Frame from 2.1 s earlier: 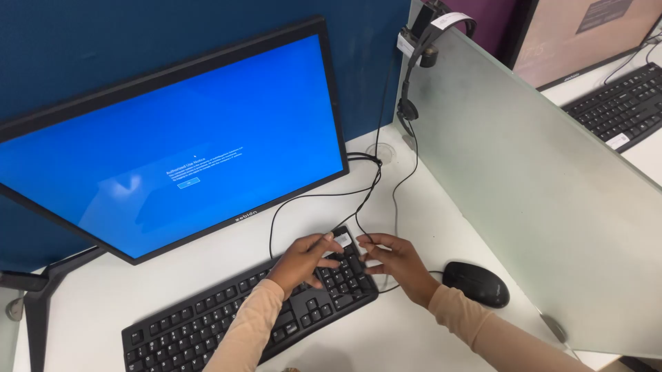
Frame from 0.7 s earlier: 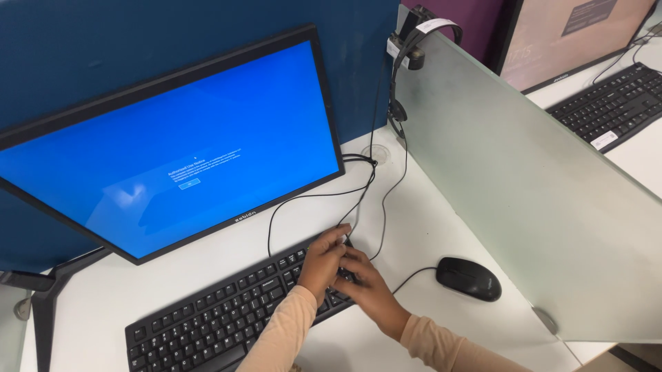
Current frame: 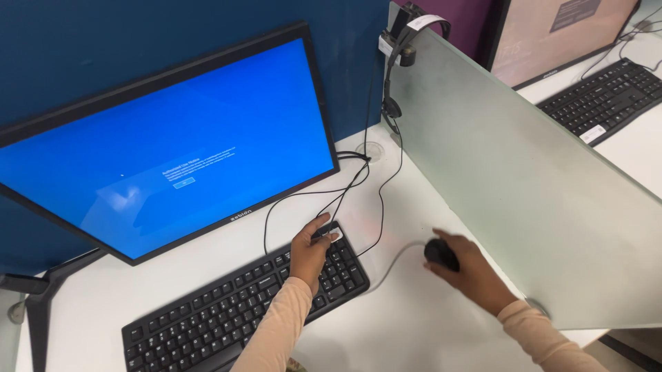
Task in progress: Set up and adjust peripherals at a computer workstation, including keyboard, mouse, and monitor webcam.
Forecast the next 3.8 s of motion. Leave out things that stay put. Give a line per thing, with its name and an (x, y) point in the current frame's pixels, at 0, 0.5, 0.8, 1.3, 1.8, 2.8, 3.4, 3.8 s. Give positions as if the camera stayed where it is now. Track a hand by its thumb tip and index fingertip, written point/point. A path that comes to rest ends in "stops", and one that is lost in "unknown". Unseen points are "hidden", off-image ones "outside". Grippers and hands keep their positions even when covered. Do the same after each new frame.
black wired mouse: (445, 255) (404, 150) (352, 192) (331, 222) (337, 216) (238, 307) hidden hidden
left hand: (333, 239)/(331, 217) (308, 242)/(313, 230) (303, 232)/(304, 224) (299, 223)/(304, 201) (325, 228)/(322, 197) (246, 296)/(235, 271) unknown
right hand: (428, 268)/(433, 233) (388, 153)/(411, 132) (333, 200)/(355, 172) (323, 213)/(338, 197) (316, 198)/(307, 196) (372, 242)/(367, 250) (393, 231)/(396, 243) (387, 242)/(383, 245)

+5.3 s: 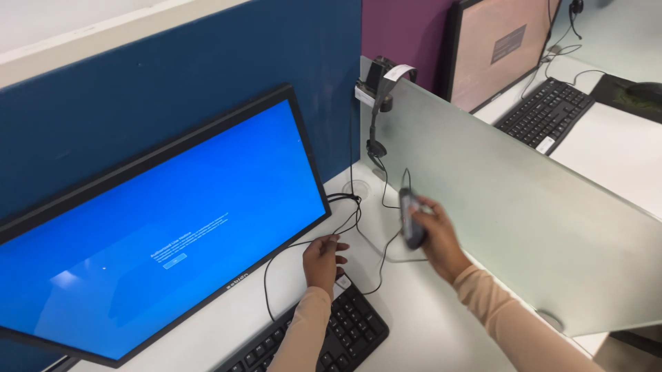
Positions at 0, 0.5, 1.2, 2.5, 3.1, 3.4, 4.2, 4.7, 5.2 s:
black wired mouse: (412, 219) (321, 258) (309, 230) (406, 302) (425, 283) (430, 282) (441, 270) (440, 273) (432, 271)
left hand: (334, 240)/(340, 239) (351, 250)/(357, 241) (325, 226)/(318, 222) (310, 214)/(344, 219) (248, 259)/(261, 257) (265, 270)/(272, 263) (274, 274)/(277, 272) (264, 261)/(272, 264) (268, 273)/(273, 273)
right hand: (414, 212)/(413, 200) (338, 263)/(331, 248) (387, 248)/(365, 253) (390, 321)/(394, 269) (410, 293)/(419, 255) (415, 291)/(425, 252) (420, 278)/(429, 249) (419, 281)/(426, 252) (412, 283)/(412, 256)

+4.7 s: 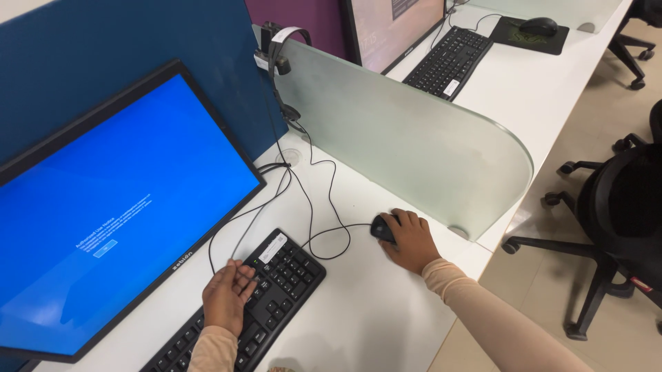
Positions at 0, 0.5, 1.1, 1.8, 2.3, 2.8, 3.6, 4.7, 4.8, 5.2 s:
black wired mouse: (387, 229) (380, 230) (386, 249) (386, 249) hidden hidden hidden hidden hidden hidden
black webcam with white label: (270, 61) (270, 61) (270, 61) (270, 61) (270, 61) (209, 95) (203, 103) (209, 105) (207, 106) (182, 95)
black headset with white label: (275, 68) (275, 68) (275, 68) (275, 68) (225, 115) (223, 111) (226, 122) stops
left hand: (229, 263)/(239, 264) (238, 273)/(244, 272) (251, 284)/(221, 279) (261, 207)/(238, 187) (256, 137)/(251, 128) (262, 131)/(262, 123) (219, 124)/(234, 120) (224, 117)/(231, 119) (224, 114)/(229, 118) (225, 110)/(220, 111)
right hand: (382, 243)/(382, 214) (376, 246)/(371, 221) (347, 237)/(346, 223) (269, 158)/(269, 129) (253, 159)/(250, 148) (246, 86)/(237, 80) (245, 83)/(246, 79) (237, 85)/(244, 84) (240, 85)/(248, 85) (207, 65)/(212, 65)

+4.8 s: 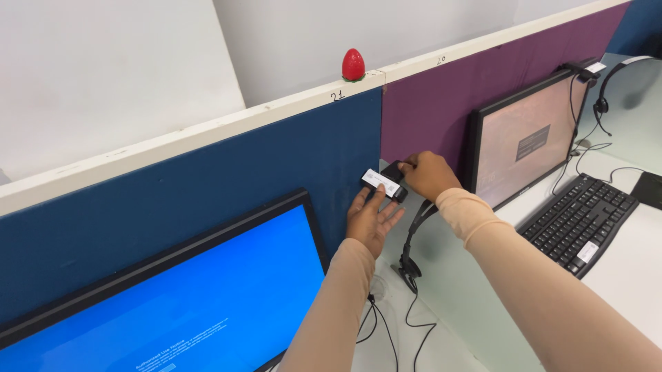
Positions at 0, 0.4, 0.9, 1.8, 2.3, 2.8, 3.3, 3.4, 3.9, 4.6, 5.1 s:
black webcam with white label: (384, 183) (385, 178) (346, 187) (337, 157) (298, 173) (302, 174) (347, 151) (351, 148) (346, 152) (333, 157) (320, 157)
left hand: (381, 186)/(374, 184) (393, 189)/(376, 181) (364, 198)/(339, 188) (282, 198)/(254, 177) (279, 226)/(254, 193) (274, 225)/(250, 190) (278, 223)/(254, 189) (277, 222)/(253, 188) (272, 222)/(248, 186) (268, 228)/(240, 186) (266, 226)/(238, 186)
right hand: (402, 165)/(405, 165) (396, 148)/(396, 147) (348, 169)/(354, 150) (331, 141)/(347, 126) (290, 160)/(301, 141) (289, 163)/(296, 149) (339, 134)/(344, 125) (345, 130)/(355, 121) (348, 131)/(361, 121) (341, 141)/(351, 122) (320, 142)/(325, 130)

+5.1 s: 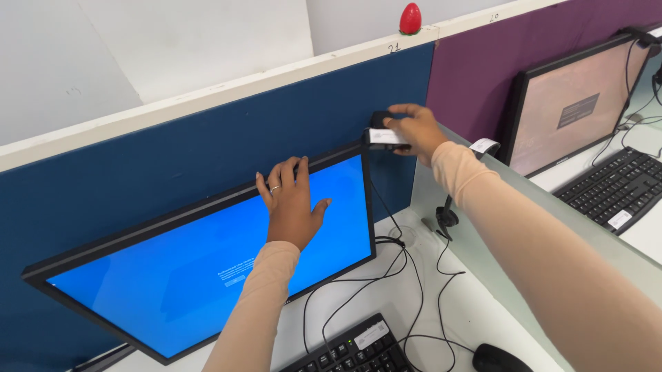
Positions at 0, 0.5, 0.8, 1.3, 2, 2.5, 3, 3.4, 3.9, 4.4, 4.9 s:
black webcam with white label: (386, 135) (358, 149) (352, 150) (345, 154) (333, 159) (338, 162) stops
left hand: (328, 202)/(304, 160) (319, 201)/(307, 157) (317, 202)/(305, 159) (322, 202)/(307, 156) (321, 200)/(304, 155) (337, 201)/(312, 149) (334, 201)/(317, 154) (327, 204)/(316, 151) (335, 202)/(321, 152) (337, 181)/(325, 154) (329, 171)/(324, 156)
right hand: (385, 120)/(389, 107) (357, 134)/(357, 118) (351, 134)/(350, 119) (347, 139)/(340, 132) (341, 144)/(330, 135) (322, 167)/(336, 132) (335, 188)/(333, 136) (351, 178)/(329, 147) (352, 175)/(329, 147) (355, 174)/(334, 147) (354, 173)/(337, 147)

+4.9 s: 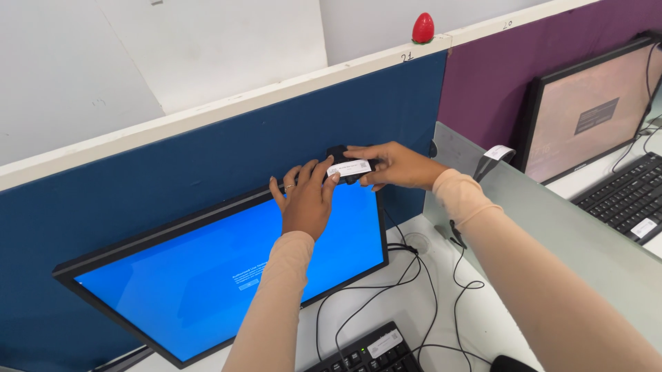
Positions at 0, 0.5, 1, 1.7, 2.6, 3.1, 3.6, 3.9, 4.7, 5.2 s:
black webcam with white label: (349, 166) (347, 166) (349, 160) (316, 157) stops
left hand: (335, 177)/(330, 162) (336, 175)/(332, 161) (344, 175)/(324, 150) (298, 250)/(273, 220) outside (331, 332)/(342, 332) (332, 285)/(328, 276) (316, 282)/(318, 279) outside/(346, 334) outside/(312, 356)
right hand: (360, 179)/(343, 153) (360, 175)/(346, 157) (366, 179)/(355, 143) (319, 292)/(296, 271) outside/(315, 353) outside/(335, 369) (409, 322)/(406, 314) (417, 309)/(414, 306) (362, 371)/(352, 338) outside/(324, 328)

